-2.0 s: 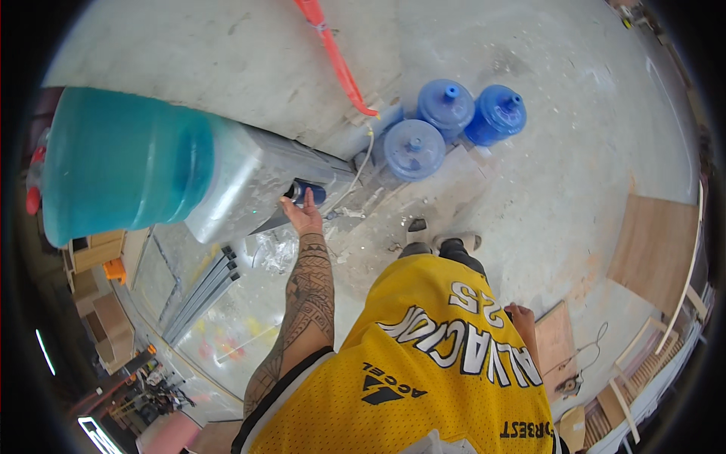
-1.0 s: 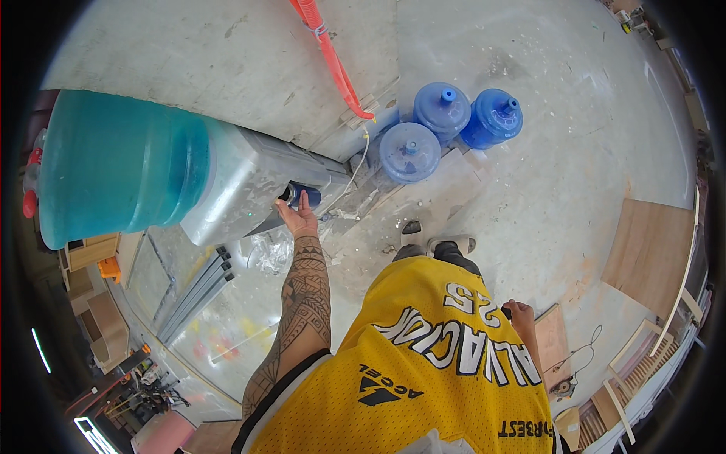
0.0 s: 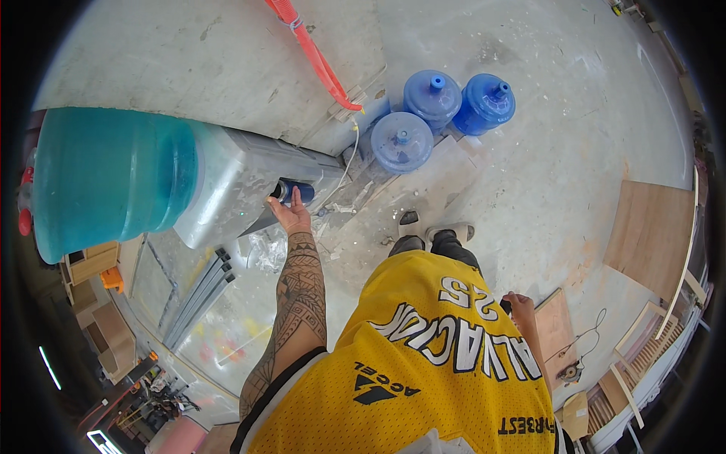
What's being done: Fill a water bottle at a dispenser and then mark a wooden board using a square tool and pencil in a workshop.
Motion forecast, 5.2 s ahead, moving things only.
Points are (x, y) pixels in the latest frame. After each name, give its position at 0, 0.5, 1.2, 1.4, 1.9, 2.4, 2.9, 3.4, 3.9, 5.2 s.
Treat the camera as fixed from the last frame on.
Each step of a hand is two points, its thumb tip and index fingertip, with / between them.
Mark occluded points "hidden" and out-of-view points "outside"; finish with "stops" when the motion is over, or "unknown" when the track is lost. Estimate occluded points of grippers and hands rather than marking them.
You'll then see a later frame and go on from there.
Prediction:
black bottle cap: (506, 305) (496, 260) (467, 249) (459, 205) (507, 305) hidden hidden hidden hidden hidden
left hand: (269, 194)/(270, 190) (267, 195)/(269, 190) (267, 182)/(280, 176) (263, 199)/(277, 190) (267, 196)/(270, 190) (267, 194)/(271, 189) (266, 193)/(274, 190) (266, 193)/(272, 189) stops
right hand: (510, 290)/(505, 297) (491, 262)/(488, 267) outside/(415, 340) (441, 356)/(434, 241) (505, 289)/(506, 293) (496, 321)/(493, 326) (499, 321)/(493, 325) (500, 316)/(493, 321) (499, 315)/(492, 320) (504, 300)/(499, 303)

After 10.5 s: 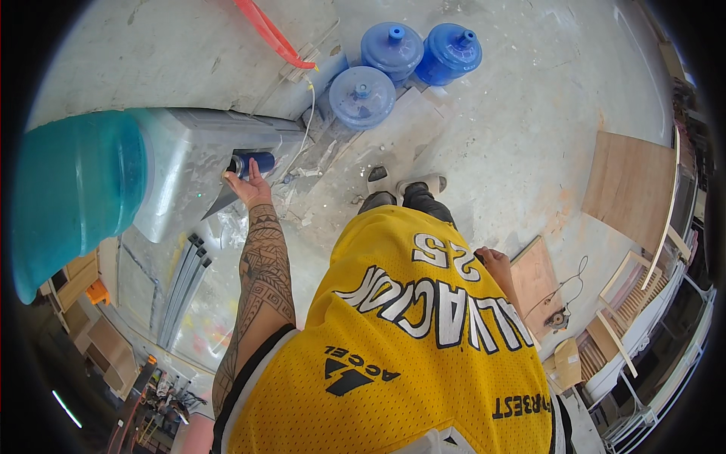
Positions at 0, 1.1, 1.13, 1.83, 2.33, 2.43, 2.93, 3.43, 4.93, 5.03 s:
black bottle cap: (480, 258) (481, 259) (481, 259) (479, 259) (480, 258) (479, 258) (480, 257) (486, 260) (473, 266) (470, 268)

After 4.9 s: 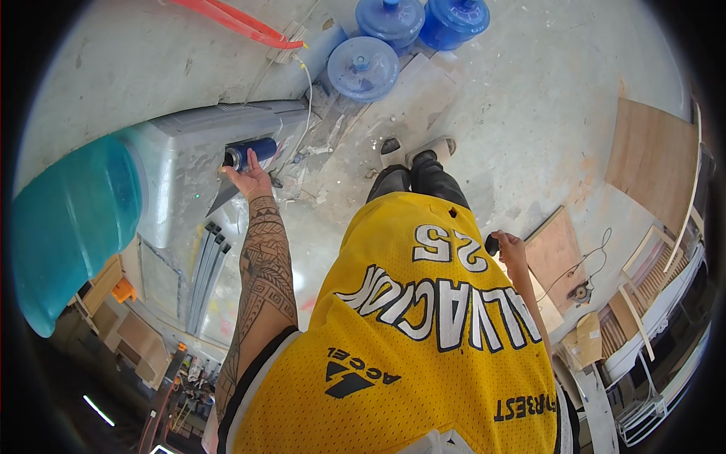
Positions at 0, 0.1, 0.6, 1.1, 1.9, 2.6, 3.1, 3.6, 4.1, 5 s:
black bottle cap: (491, 244) (488, 246) (474, 243) (471, 245) (486, 234) (498, 233) (502, 230) (500, 227) (496, 230) (496, 231)
right hand: (499, 229)/(492, 234) (496, 229)/(489, 235) (481, 228)/(475, 233) (479, 230)/(472, 234) (493, 218)/(486, 224) (507, 217)/(499, 222) stops

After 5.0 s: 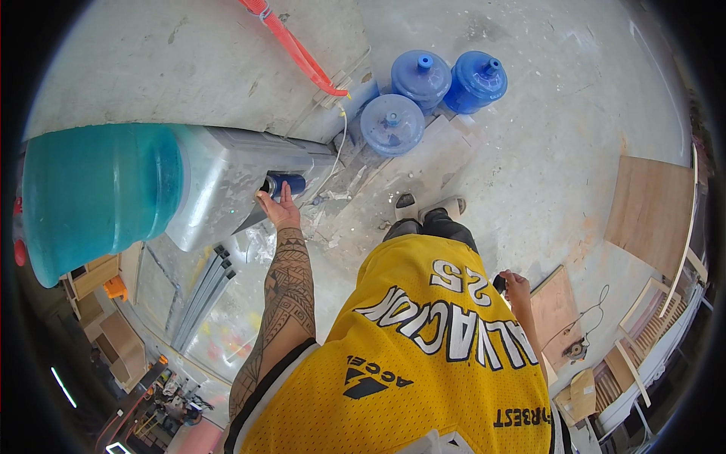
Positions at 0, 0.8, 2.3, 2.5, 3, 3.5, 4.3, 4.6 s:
left hand: (259, 189)/(258, 187) (258, 184)/(270, 175) (266, 180)/(258, 175) stops

